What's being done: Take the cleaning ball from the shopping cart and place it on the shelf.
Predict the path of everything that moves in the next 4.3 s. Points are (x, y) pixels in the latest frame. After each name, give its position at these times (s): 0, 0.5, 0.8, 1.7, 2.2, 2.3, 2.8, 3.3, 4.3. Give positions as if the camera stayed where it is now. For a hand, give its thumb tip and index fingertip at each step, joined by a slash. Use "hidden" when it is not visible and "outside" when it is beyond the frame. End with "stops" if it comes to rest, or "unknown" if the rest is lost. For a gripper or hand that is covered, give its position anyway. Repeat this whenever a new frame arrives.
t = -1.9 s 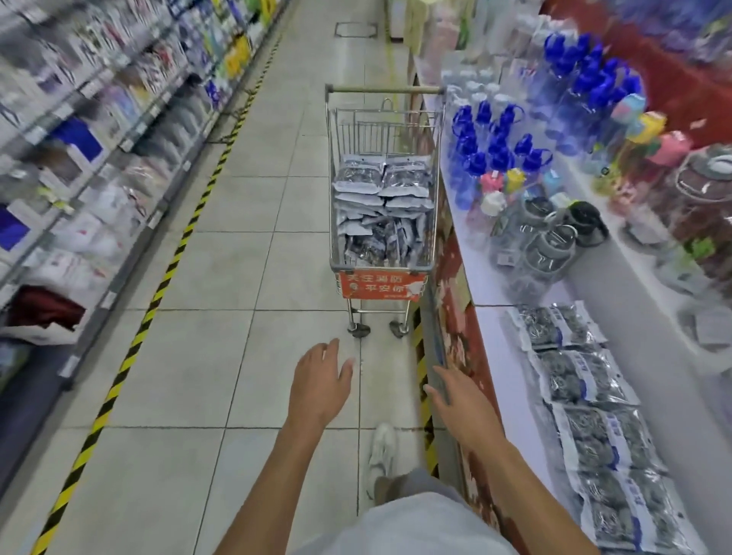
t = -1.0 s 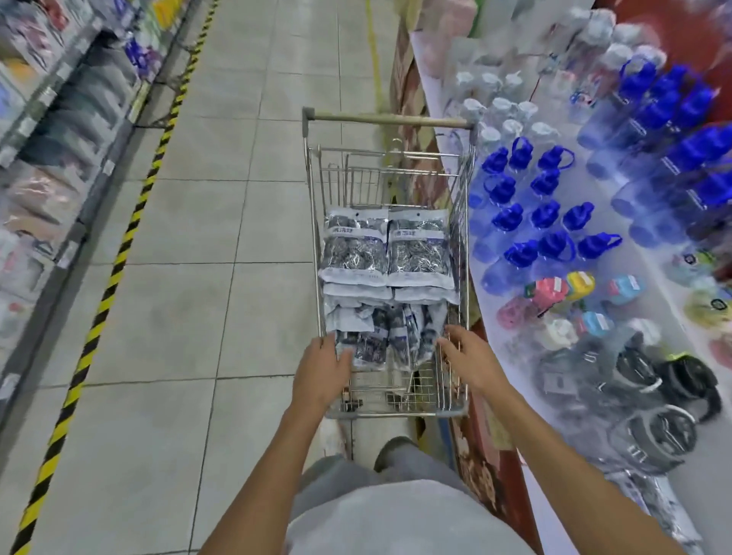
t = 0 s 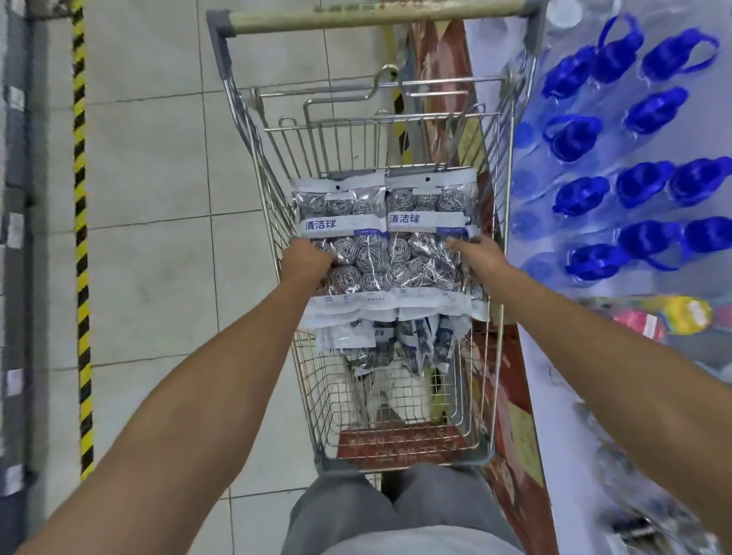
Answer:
pack of steel scouring balls: (343, 243) (349, 255) (346, 293) (442, 496) outside outside outside outside outside
pack of steel scouring balls: (432, 240) (436, 246) (442, 285) outside outside outside outside outside outside
left hand: (336, 255)/(313, 254) (347, 274)/(335, 261) (342, 313)/(325, 283) outside/(427, 466) outside outside outside outside outside
right hand: (448, 240)/(458, 240) (439, 260)/(467, 246) (451, 301)/(482, 281) outside outside outside outside outside outside

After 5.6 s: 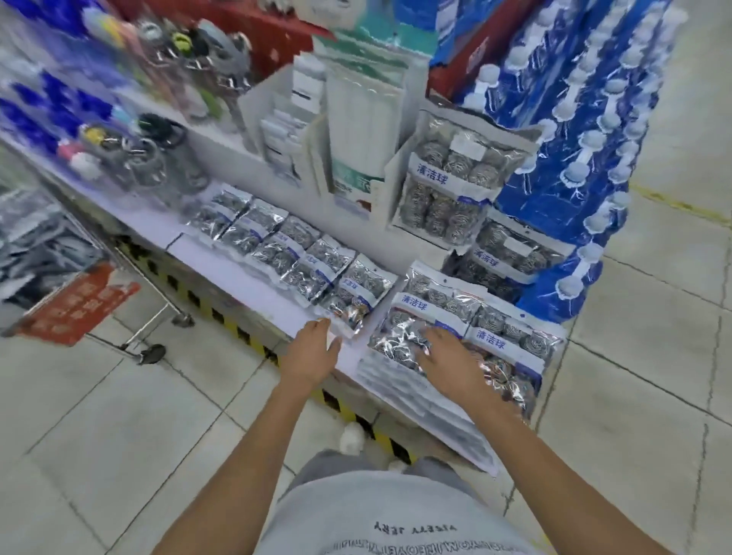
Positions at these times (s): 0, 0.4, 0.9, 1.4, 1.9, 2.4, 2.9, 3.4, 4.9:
left hand: (338, 335)/(328, 319) (200, 393)/(186, 384) (72, 421)/(62, 419) outside outside outside outside outside outside
right hand: (417, 348)/(423, 329) (265, 349)/(268, 323) (118, 356)/(125, 330) (73, 303)/(83, 288) outside/(10, 237) outside (10, 194)/(31, 186) (20, 198)/(41, 197) (5, 181)/(24, 176)

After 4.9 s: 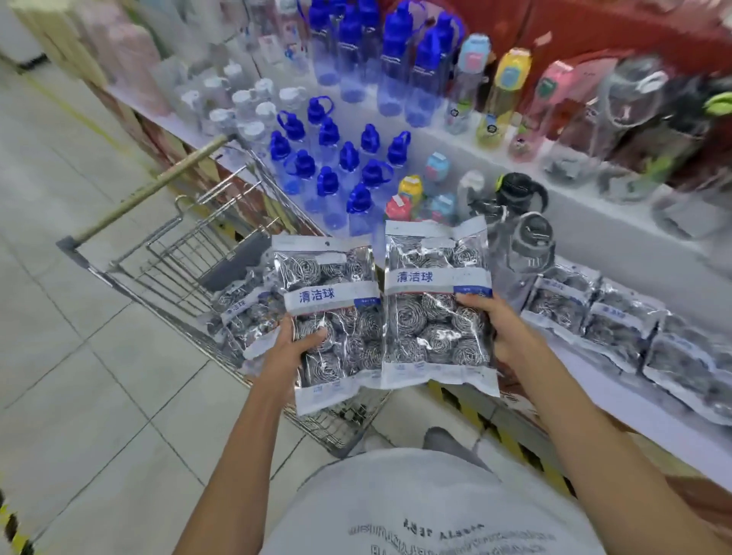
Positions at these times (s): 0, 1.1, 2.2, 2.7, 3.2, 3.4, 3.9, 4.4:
pack of steel scouring balls: (332, 320) outside outside outside outside outside outside outside
pack of steel scouring balls: (437, 307) outside outside outside outside outside outside outside
left hand: (328, 327)/(289, 304) outside outside outside outside outside outside outside
right hand: (455, 299)/(465, 288) outside outside outside outside outside outside outside

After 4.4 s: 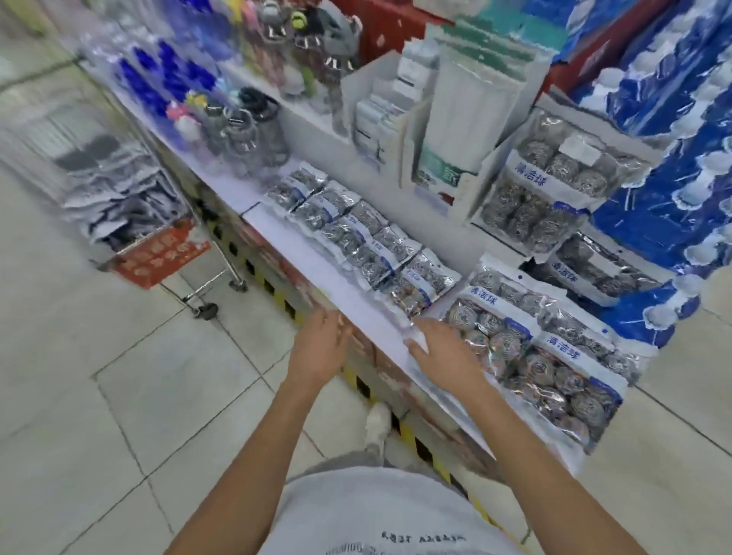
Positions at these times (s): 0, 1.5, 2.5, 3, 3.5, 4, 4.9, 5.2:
pack of steel scouring balls: (97, 197) (97, 197) (103, 193) (109, 201) (109, 198) (92, 190) (140, 178) (179, 199)
pack of steel scouring balls: (135, 174) (135, 174) (141, 167) (149, 174) (150, 175) (138, 161) (192, 166) (228, 210)
left hand: (345, 329)/(339, 319) (83, 199)/(78, 201) (77, 181)/(67, 186) (79, 187)/(75, 194) (83, 175)/(81, 192) (65, 165)/(59, 174) (97, 152)/(106, 158) (132, 179)/(143, 174)
right hand: (407, 339)/(414, 320) (149, 187)/(155, 187) (122, 148)/(135, 149) (133, 154)/(144, 149) (122, 153)/(151, 153) (109, 138)/(127, 137) (159, 132)/(193, 143) (197, 188)/(217, 199)

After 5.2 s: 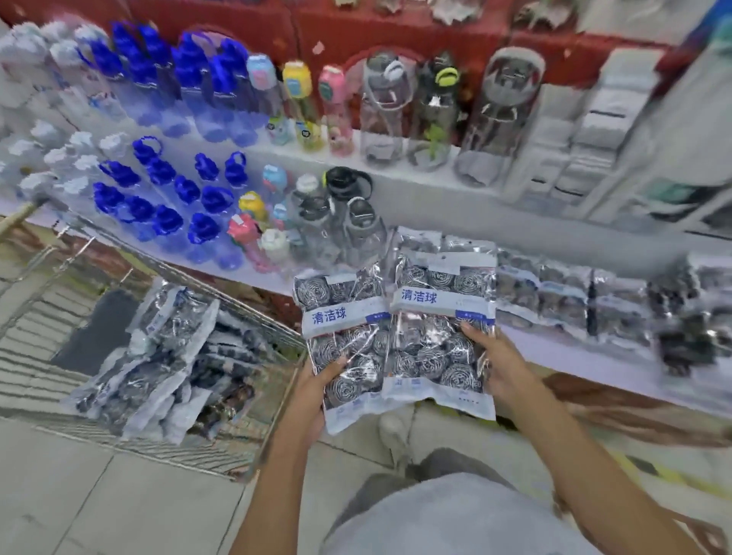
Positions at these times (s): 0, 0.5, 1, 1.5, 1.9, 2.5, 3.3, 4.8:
pack of steel scouring balls: (347, 343) (557, 432) outside outside outside outside outside hidden
pack of steel scouring balls: (441, 330) (711, 498) outside outside outside outside outside hidden
left hand: (350, 357)/(334, 341) (517, 438)/(489, 404) outside/(664, 424) outside/(730, 380) outside outside/(702, 283) outside/(722, 289) outside
right hand: (457, 328)/(465, 326) (686, 483)/(671, 471) outside outside outside outside outside (603, 493)/(557, 456)

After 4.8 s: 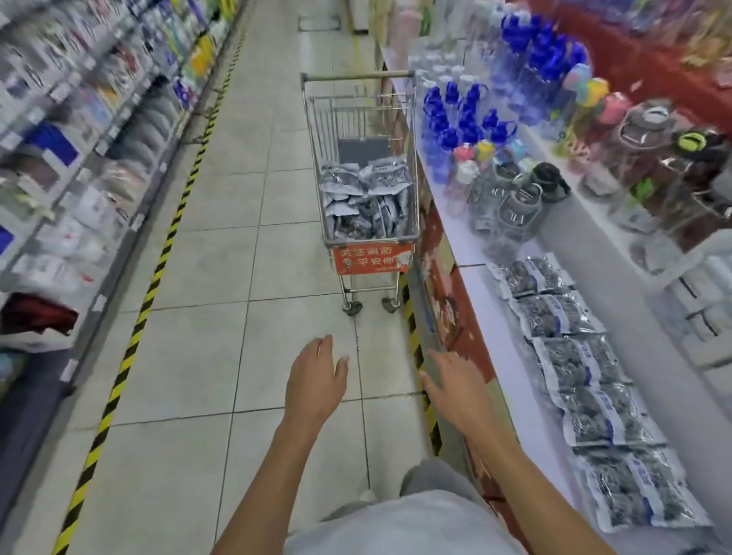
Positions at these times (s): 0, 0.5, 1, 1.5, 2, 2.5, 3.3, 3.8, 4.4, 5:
pack of steel scouring balls: (342, 181) (342, 181) (342, 181) (342, 181) (341, 180) (347, 184) (345, 172) (331, 155) (350, 170) (413, 260)
pack of steel scouring balls: (387, 176) (387, 176) (387, 176) (387, 176) (388, 173) (389, 179) (389, 170) (390, 148) (408, 183) (441, 320)
left hand: (342, 354)/(328, 338) (336, 248)/(324, 243) (326, 194)/(319, 196) (335, 158)/(330, 162) (339, 173)/(328, 175) (340, 175)/(334, 177) (344, 160)/(338, 161) (325, 141)/(322, 144) (336, 152)/(341, 155) (402, 237)/(411, 238)
right hand: (422, 368)/(430, 345) (397, 260)/(404, 252) (374, 176)/(380, 175) (377, 154)/(385, 159) (388, 165)/(400, 164) (385, 167)/(398, 173) (385, 163)/(392, 162) (387, 137)/(396, 137) (403, 164)/(421, 174) (443, 306)/(454, 327)

